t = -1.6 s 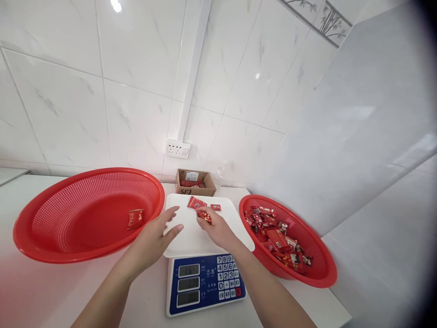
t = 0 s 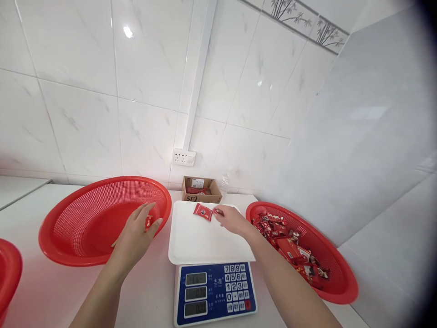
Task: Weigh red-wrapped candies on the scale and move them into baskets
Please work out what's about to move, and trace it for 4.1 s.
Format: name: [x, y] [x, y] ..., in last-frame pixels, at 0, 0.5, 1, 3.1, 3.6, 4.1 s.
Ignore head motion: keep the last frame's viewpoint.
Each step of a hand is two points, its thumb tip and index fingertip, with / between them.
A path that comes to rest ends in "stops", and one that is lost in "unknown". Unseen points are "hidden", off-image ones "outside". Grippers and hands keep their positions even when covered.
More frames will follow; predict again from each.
gold and red candy: [140, 234] [119, 241] stops
small square red candy: [218, 212] [104, 208] stops
red packet with round emblem: [203, 212] [200, 212] [194, 236] [148, 211] stops
left hand: [158, 216]/[153, 203] [163, 219]/[158, 203] [190, 230]/[194, 233] unknown
right hand: [213, 211]/[209, 208] [202, 220]/[198, 207] [205, 223]/[191, 227] [261, 233]/[260, 234] [256, 245]/[251, 229] [256, 232]/[257, 231]

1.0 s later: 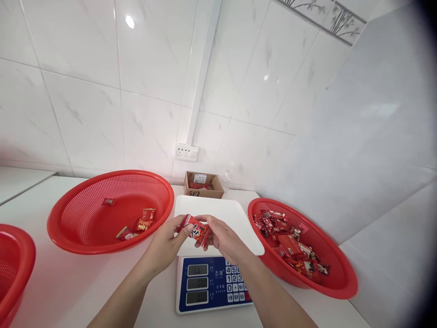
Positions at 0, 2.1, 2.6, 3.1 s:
red packet with round emblem: [197, 230] [152, 204] stops
right hand: [208, 217]/[194, 221] [263, 230]/[262, 230] [257, 240]/[253, 225] [258, 228]/[258, 227]

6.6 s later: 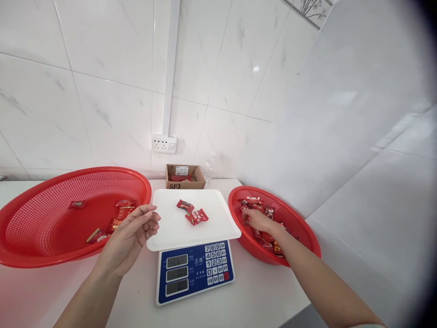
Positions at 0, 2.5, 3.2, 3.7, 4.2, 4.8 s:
right hand: [244, 218]/[244, 217] [255, 233]/[249, 231] [238, 224]/[243, 235] [236, 205]/[236, 205] [210, 207]/[208, 199] [197, 227]/[202, 210]

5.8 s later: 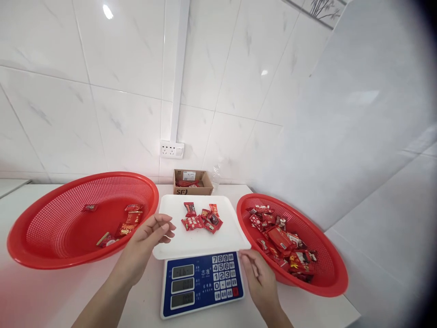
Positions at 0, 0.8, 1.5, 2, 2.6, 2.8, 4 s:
red packet with white characters: [193, 222] [199, 225] [199, 225] [226, 236] [240, 235] [241, 235] [233, 231]
left hand: [169, 223]/[171, 220] [196, 233]/[199, 233] [197, 227]/[195, 221] [228, 241]/[216, 230] [229, 229]/[228, 251] [228, 232]/[230, 250] [232, 240]/[224, 224]
right hand: [243, 257]/[238, 254] [253, 259]/[244, 264] [251, 263]/[244, 272] [250, 246]/[238, 241] [249, 221]/[253, 240] [251, 218]/[256, 238] [236, 233]/[229, 239]

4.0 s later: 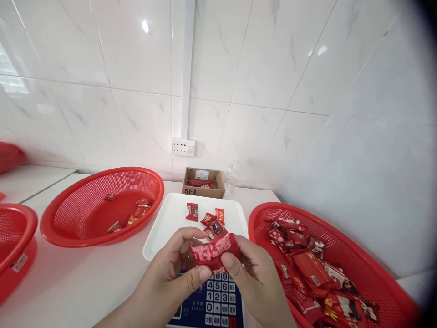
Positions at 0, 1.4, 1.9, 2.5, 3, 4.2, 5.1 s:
red packet with white characters: [214, 251] [210, 256] [207, 255] [212, 256] [203, 258] [211, 254] [208, 252]
left hand: [209, 264]/[207, 239] [197, 251]/[194, 222] [208, 261]/[204, 227] [202, 260]/[201, 230] [210, 262]/[211, 276] [207, 261]/[214, 245] [200, 251]/[207, 243]
right hand: [220, 254]/[215, 258] [214, 262]/[216, 269] [216, 247]/[223, 263] [223, 246]/[226, 266] [220, 251]/[224, 275] [212, 262]/[211, 249] [223, 252]/[208, 241]

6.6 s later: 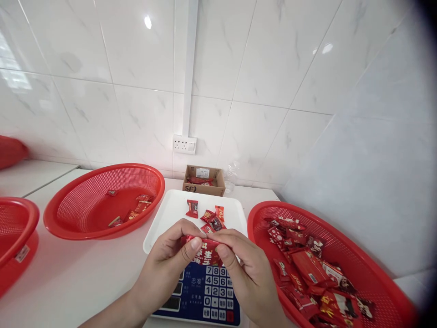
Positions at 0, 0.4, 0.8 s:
left hand: [198, 237]/[203, 242] [194, 236]/[203, 238] [194, 234]/[201, 233]

